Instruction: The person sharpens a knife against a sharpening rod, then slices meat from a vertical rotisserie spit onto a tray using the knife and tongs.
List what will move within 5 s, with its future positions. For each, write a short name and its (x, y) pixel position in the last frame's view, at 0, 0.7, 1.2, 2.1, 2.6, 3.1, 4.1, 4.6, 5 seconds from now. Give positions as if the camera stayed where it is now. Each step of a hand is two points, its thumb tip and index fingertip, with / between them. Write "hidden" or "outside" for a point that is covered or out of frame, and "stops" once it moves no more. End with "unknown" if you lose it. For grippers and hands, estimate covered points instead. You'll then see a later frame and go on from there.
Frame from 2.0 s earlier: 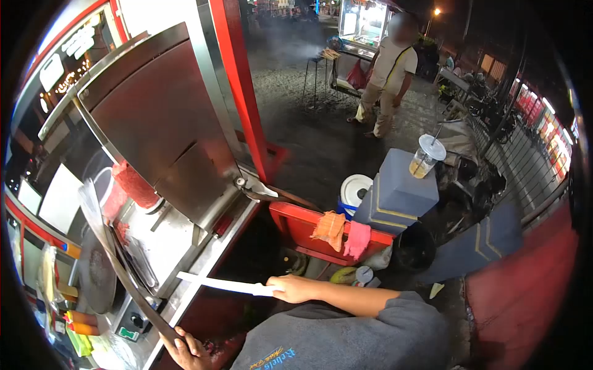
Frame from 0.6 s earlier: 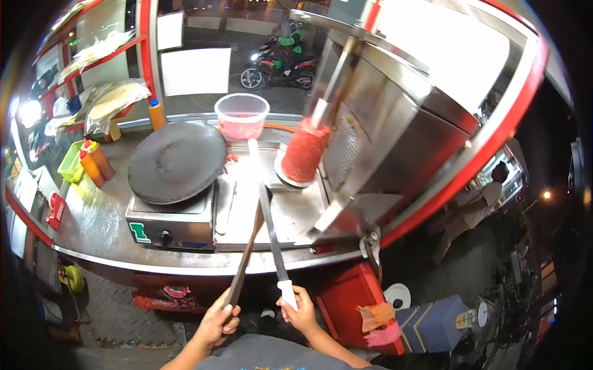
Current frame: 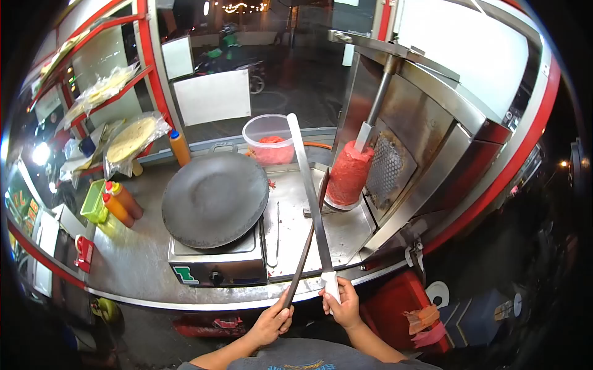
long knife with white handle: (315, 211) (319, 201) (321, 182) (349, 189) (349, 186) (346, 196) (345, 222) (336, 233) (349, 198)
long metal tongs: (308, 245) (321, 222) (328, 213) (323, 229) (326, 228) (328, 220) (326, 235) (319, 241) (321, 232)
left hand: (289, 310)/(289, 288) (324, 286)/(311, 263) (333, 263)/(322, 243) (327, 290)/(311, 263) (334, 286)/(315, 258) (338, 277)/(318, 249) (337, 259)/(320, 236) (316, 252)/(321, 257) (319, 294)/(309, 268)
right hand: (325, 294)/(331, 279) (344, 276)/(345, 253) (344, 260)/(347, 233) (354, 263)/(357, 248) (356, 257)/(360, 241) (355, 267)/(359, 251) (358, 287)/(360, 272) (344, 301)/(347, 280) (356, 272)/(361, 258)

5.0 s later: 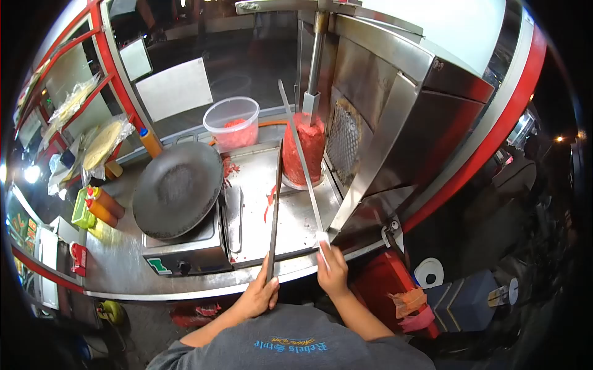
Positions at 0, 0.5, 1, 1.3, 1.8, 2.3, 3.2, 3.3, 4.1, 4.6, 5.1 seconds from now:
long knife with white handle: (306, 176) (311, 199) (308, 208) (299, 190) (293, 207) (314, 197) (309, 211) (306, 201) (295, 218) (314, 195) (307, 187)
long metal tongs: (276, 215) (279, 214) (280, 212) (281, 214) (273, 223) (274, 216) (280, 213) (280, 213) (271, 229) (274, 216) (278, 215)
left hand: (277, 280)/(268, 253) (285, 279)/(270, 249) (289, 267)/(272, 238) (291, 257)/(274, 230) (270, 240)/(277, 249) (274, 283)/(266, 255) (290, 264)/(274, 236) (290, 262)/(274, 234) (269, 249)/(279, 244) (275, 284)/(266, 256) (282, 279)/(269, 251)
right hand: (321, 256)/(323, 241) (322, 274)/(326, 259) (322, 282)/(324, 268) (318, 261)/(318, 244) (306, 273)/(307, 251) (323, 271)/(325, 258) (323, 283)/(324, 269) (320, 273)/(321, 257) (309, 285)/(310, 263) (320, 278)/(324, 263) (318, 265)/(322, 250)

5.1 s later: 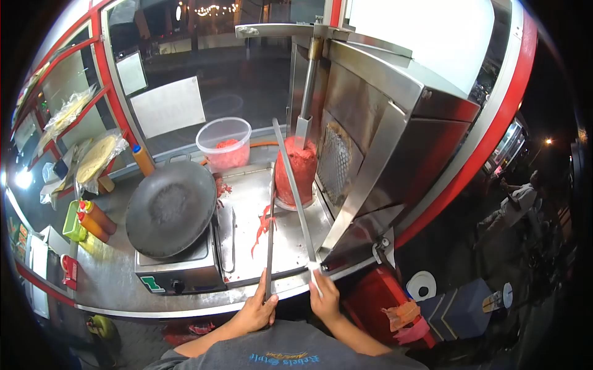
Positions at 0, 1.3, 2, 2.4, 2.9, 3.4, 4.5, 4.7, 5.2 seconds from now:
long knife with white handle: (299, 208) (288, 235) (297, 198) (292, 201) (293, 216) (286, 232) (280, 219) (278, 238) (262, 246)
long metal tongs: (271, 236) (263, 249) (270, 237) (273, 235) (274, 236) (264, 250) (260, 255) (258, 248) (255, 253)
left hand: (277, 298)/(263, 271) (261, 278)/(269, 268) (276, 299)/(263, 271) (281, 291)/(265, 263) (283, 275)/(269, 250) (258, 258)/(263, 283) (257, 293)/(251, 272) (252, 292)/(247, 272) (250, 294)/(251, 301)
right hand: (311, 283)/(315, 269) (306, 303)/(307, 285) (305, 275)/(309, 258) (305, 273)/(307, 256) (311, 287)/(311, 270) (295, 297)/(296, 272) (300, 290)/(306, 270) (301, 305)/(303, 287) (287, 312)/(290, 294)

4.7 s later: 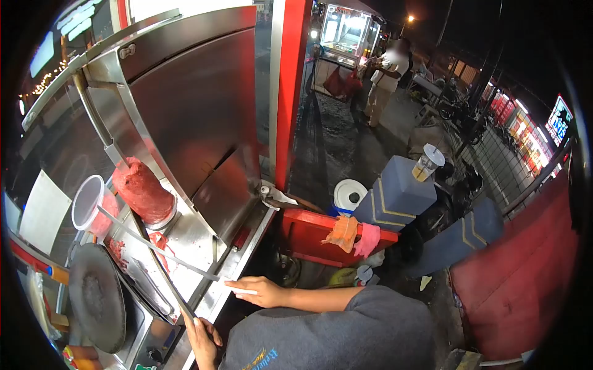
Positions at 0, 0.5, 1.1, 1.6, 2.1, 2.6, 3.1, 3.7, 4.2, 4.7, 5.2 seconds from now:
long knife with white handle: (171, 258) (161, 276) (186, 270) (183, 276) (212, 283) (236, 276) (242, 280) (244, 279) (243, 281) (239, 276) (228, 240)
long metal tongs: (167, 277) (166, 285) (153, 296) (163, 305) (198, 299) (210, 292) (195, 302) (206, 303) (208, 305) (198, 315) (193, 321)
left hand: (193, 318)/(178, 304) (193, 321)/(200, 324) (176, 332)/(177, 319) (191, 342)/(201, 337) (226, 329)/(240, 333) (242, 315)/(251, 320) (227, 322)/(243, 324) (239, 327)/(228, 317) (242, 328)/(227, 321) (227, 343)/(239, 345) (215, 352)/(233, 356)
right hand: (239, 296)/(224, 282) (231, 312)/(216, 297) (246, 307)/(231, 284) (250, 313)/(236, 288) (285, 313)/(269, 290) (297, 305)/(282, 284) (301, 304)/(286, 283) (301, 302)/(287, 281) (300, 304)/(284, 283) (293, 301)/(279, 279) (300, 277)/(287, 260)

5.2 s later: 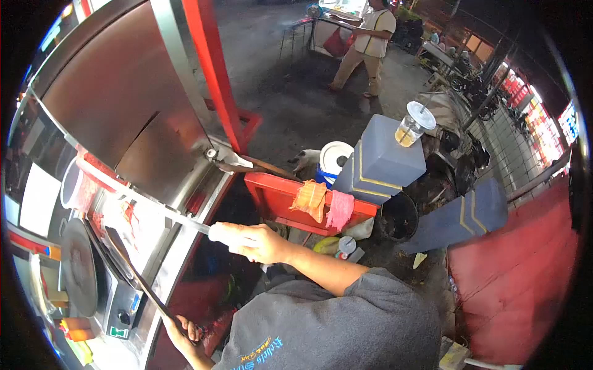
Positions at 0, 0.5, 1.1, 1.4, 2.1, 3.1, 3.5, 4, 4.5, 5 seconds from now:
long knife with white handle: (158, 207) (178, 209) (134, 219) (123, 202) (132, 192) (121, 195) (138, 206) (109, 188) (111, 183) (120, 192)
long metal tongs: (144, 285) (143, 289) (128, 257) (123, 239) (125, 237) (121, 224) (123, 233) (116, 235) (123, 231) (121, 227)
left hand: (161, 316)/(179, 323) (158, 320)/(159, 306) (148, 300)/(150, 284) (152, 287)/(144, 271) (158, 281)/(142, 264) (153, 261)/(137, 247) (134, 252)/(132, 237) (141, 284)/(139, 265) (156, 277)/(141, 260) (148, 262)/(135, 247)
right hand: (234, 250)/(219, 229) (228, 247)/(219, 222) (185, 261)/(174, 239) (175, 254)/(162, 237) (187, 243)/(176, 227) (171, 238)/(158, 223) (188, 247)/(174, 231) (158, 244)/(146, 224) (159, 233)/(147, 215) (170, 239)/(156, 223)

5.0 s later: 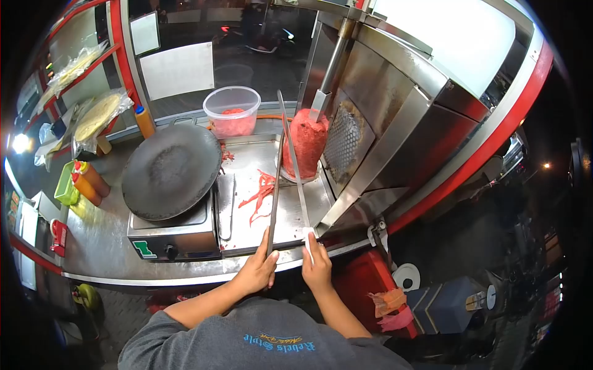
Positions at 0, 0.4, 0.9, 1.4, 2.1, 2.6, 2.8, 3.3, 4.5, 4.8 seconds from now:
long knife with white handle: (298, 179) (293, 179) (304, 165) (302, 172) (297, 192) (296, 162) (307, 190) (305, 203) (303, 169) (300, 162)
left hand: (277, 254)/(267, 228) (280, 239)/(274, 216) (259, 271)/(256, 247) (269, 269)/(260, 241) (275, 241)/(271, 220) (256, 269)/(256, 248) (261, 272)/(257, 247) (273, 260)/(264, 233) (259, 268)/(255, 243) (268, 264)/(261, 237)
right hand: (305, 252)/(311, 234) (303, 249)/(307, 229) (302, 248)/(311, 230) (306, 250)/(314, 232) (308, 260)/(313, 243) (297, 242)/(308, 222) (309, 266)/(317, 253) (311, 274)/(318, 259) (308, 247)/(316, 231) (307, 238)/(314, 221)

